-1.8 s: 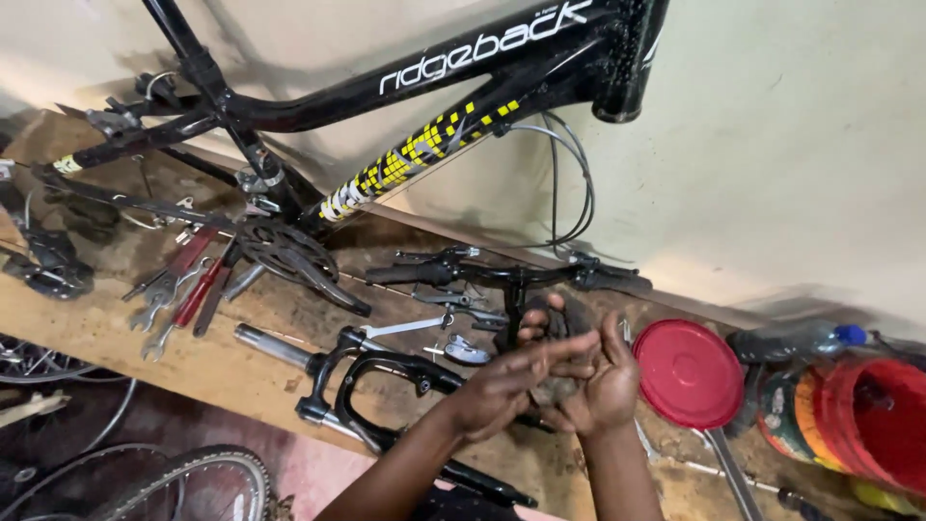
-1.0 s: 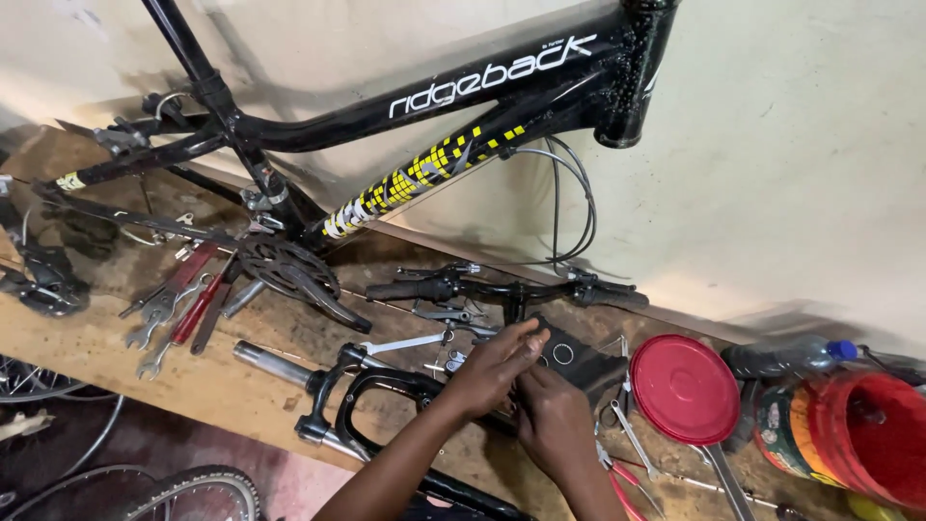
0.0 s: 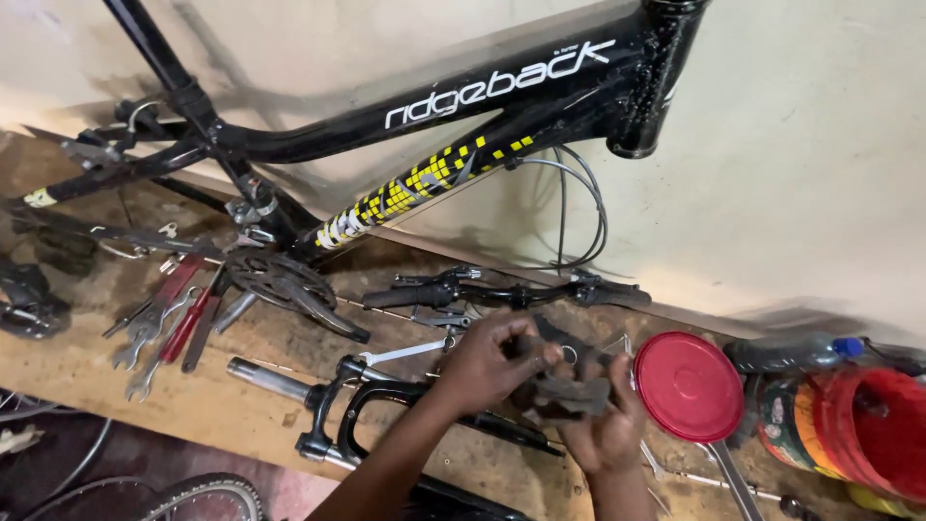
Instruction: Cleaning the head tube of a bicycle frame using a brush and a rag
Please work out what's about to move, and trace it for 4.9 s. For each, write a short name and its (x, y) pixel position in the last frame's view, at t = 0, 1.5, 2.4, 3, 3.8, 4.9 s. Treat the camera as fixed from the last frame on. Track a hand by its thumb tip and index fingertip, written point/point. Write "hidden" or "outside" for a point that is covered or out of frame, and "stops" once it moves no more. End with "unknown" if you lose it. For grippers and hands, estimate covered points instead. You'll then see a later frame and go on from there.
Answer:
dirty grey rag: (567, 394) (531, 311) (540, 325) (551, 315) (561, 326) (641, 165)
left hand: (557, 347)/(534, 355) (495, 260)/(480, 266) (539, 320)/(556, 280) (526, 324)/(550, 277) (532, 287)/(560, 263) (528, 189)/(495, 113)
right hand: (621, 356)/(582, 376) (559, 326)/(567, 332) (545, 348)/(522, 303) (536, 329)/(535, 314) (557, 335)/(546, 309) (642, 148)/(643, 167)

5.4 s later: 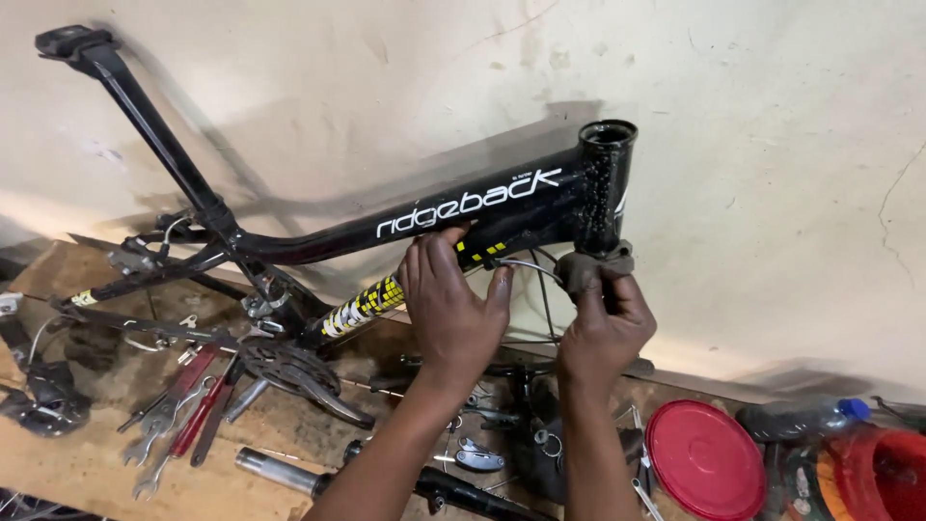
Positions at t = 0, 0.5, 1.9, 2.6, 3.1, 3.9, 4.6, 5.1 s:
dirty grey rag: (590, 269) (595, 283) (570, 298) (549, 300) (548, 315) (561, 299) (573, 293) (567, 288)
black Ridgeback bicycle frame: (398, 287) (391, 299) (384, 300) (383, 300) (379, 302) (386, 306) (383, 307) (380, 309)
black suspension fork: (412, 492) (412, 492) (412, 492) (412, 492) (412, 492) (412, 492) (412, 492) (373, 520)
left hand: (507, 276)/(461, 232) (498, 291)/(458, 252) (483, 278)/(439, 297) (486, 286)/(443, 290) (479, 283)/(442, 290) (497, 273)/(453, 261) (496, 286)/(447, 237) (432, 517)/(453, 476)
right hand: (584, 264)/(583, 257) (598, 279)/(592, 272) (619, 260)/(602, 251) (615, 242)/(601, 244) (590, 250)/(575, 257) (583, 264)/(577, 262) (594, 267)/(597, 272) (588, 277)/(584, 263)

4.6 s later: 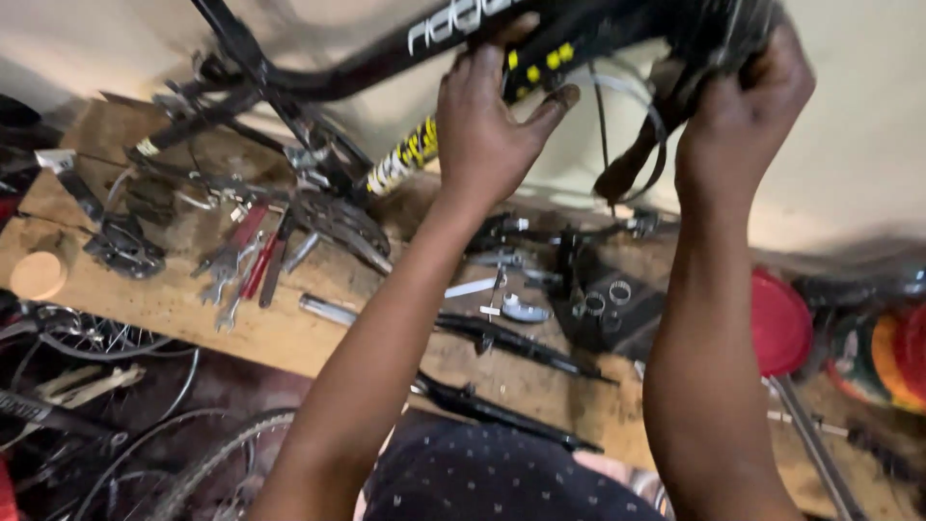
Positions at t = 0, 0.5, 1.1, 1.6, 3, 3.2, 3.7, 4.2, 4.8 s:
dirty grey rag: (668, 98) (662, 93) (651, 105) (645, 103) (681, 64) (691, 64) outside outside outside
black Ridgeback bicycle frame: (440, 130) (441, 124) (441, 111) (441, 104) (423, 107) (422, 113) (418, 114) (421, 118) (424, 137)
black suspension fork: (434, 355) (429, 353) (440, 338) (431, 282) stops
left hand: (570, 102)/(516, 39) (480, 355)/(500, 323) (487, 317)/(506, 297) (560, 113)/(525, 91) (553, 54)/(481, 93) (551, 69)/(482, 106) (526, 77)/(482, 109) (566, 81)/(486, 112) (576, 113)/(488, 132)
right hand: (703, 60)/(707, 65) (691, 78)/(691, 54) (690, 73)/(691, 45) (647, 78)/(669, 45) (684, 44)/(671, 62) (692, 61)/(680, 69) outside outside outside

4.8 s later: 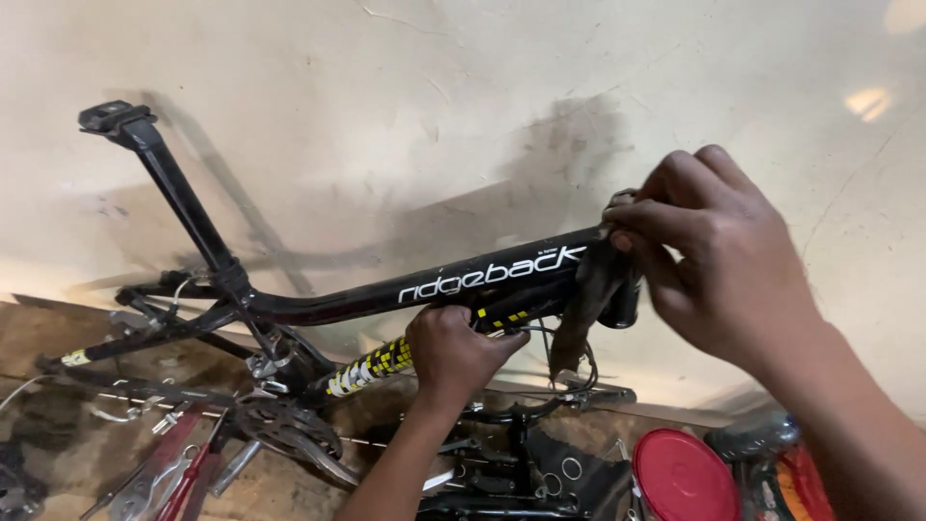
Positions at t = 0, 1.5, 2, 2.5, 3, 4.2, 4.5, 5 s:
dirty grey rag: (596, 282) (779, 191) (629, 221) (628, 228) (636, 260) (629, 296) (623, 314) (575, 289)
left hand: (527, 329)/(462, 348) (638, 287)/(573, 252) (633, 288)/(578, 245) (632, 295)/(578, 246) (623, 294)/(578, 252) (626, 301)/(575, 255) (625, 298)/(582, 258) (574, 278)/(572, 250)
right hand: (626, 230)/(609, 208) (838, 166)/(857, 136) (654, 225)/(669, 210) (660, 247)/(650, 228) (668, 266)/(632, 240) (665, 264)/(630, 246) (648, 284)/(647, 284) (594, 222)/(626, 258)

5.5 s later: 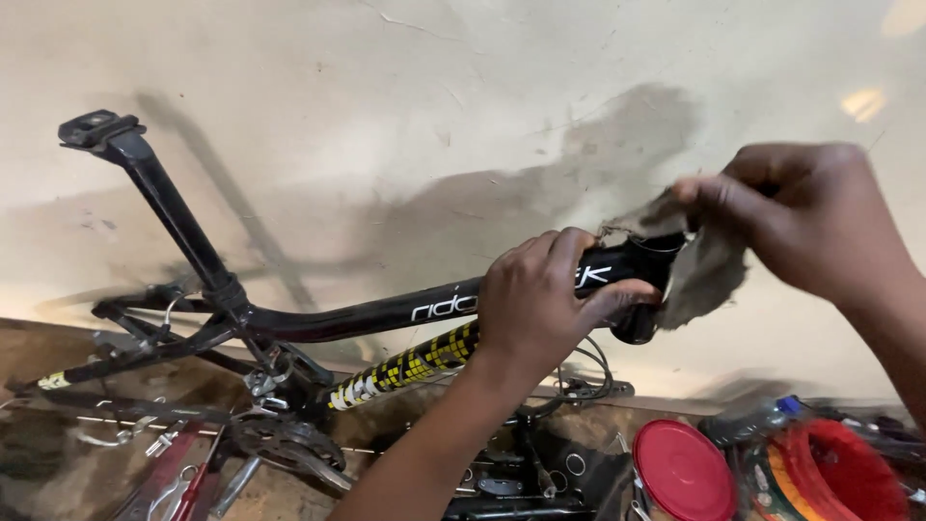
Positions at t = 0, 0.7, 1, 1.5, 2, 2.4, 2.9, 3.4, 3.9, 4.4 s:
dirty grey rag: (694, 253) (661, 275) (660, 280) (645, 274) (670, 255) (669, 254) (670, 242) (677, 253) (655, 290) (634, 290)
black Ridgeback bicycle frame: (409, 362) (419, 367) (422, 367) (425, 367) (432, 366) (437, 362) (439, 360) (448, 363) (458, 356) (478, 358)
left hand: (648, 294)/(587, 252) (645, 298)/(591, 265) (629, 296)/(597, 261) (648, 295)/(594, 264) (656, 300)/(587, 259) (663, 301)/(593, 260) (667, 305)/(592, 266) (673, 305)/(595, 267) (645, 273)/(607, 247) (613, 226)/(595, 207)
right hand: (686, 187)/(711, 226) (664, 241)/(676, 244) (647, 239)/(624, 237) (648, 237)/(663, 244) (687, 259)/(658, 245) (680, 241)/(684, 250) (687, 238)/(632, 262) (664, 222)/(684, 259) (636, 281)/(674, 267) (624, 280)/(613, 271)

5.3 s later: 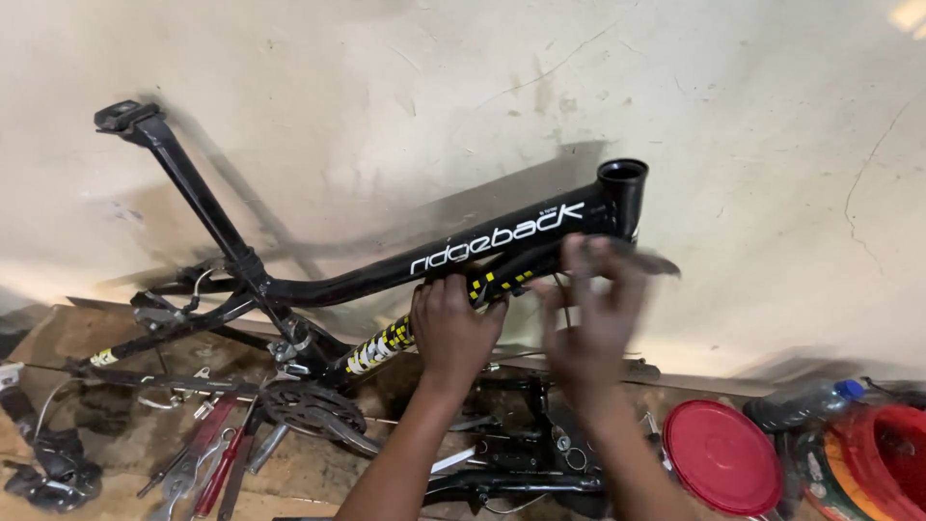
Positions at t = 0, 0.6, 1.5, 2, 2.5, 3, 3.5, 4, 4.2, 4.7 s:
dirty grey rag: (615, 260) (500, 280) (473, 281) (531, 316) (518, 370) (562, 406) (582, 404) (560, 448) (570, 462) (580, 455)
left hand: (486, 307)/(467, 290) (472, 286)/(464, 294) (470, 283)/(460, 277) (540, 326)/(553, 320) (502, 339)/(526, 377) (520, 352)/(567, 372) (536, 368)/(554, 373) (555, 381)/(584, 380) (555, 378)/(576, 364) (522, 368)/(580, 340)
right hand: (540, 280)/(565, 244) (525, 259)/(515, 261) (481, 265)/(474, 250) (544, 349)/(544, 310) (543, 432)/(530, 399) (579, 429)/(585, 438) (661, 419)/(658, 417) (570, 413)/(570, 440) (589, 424)/(550, 417) (571, 448)/(563, 434)

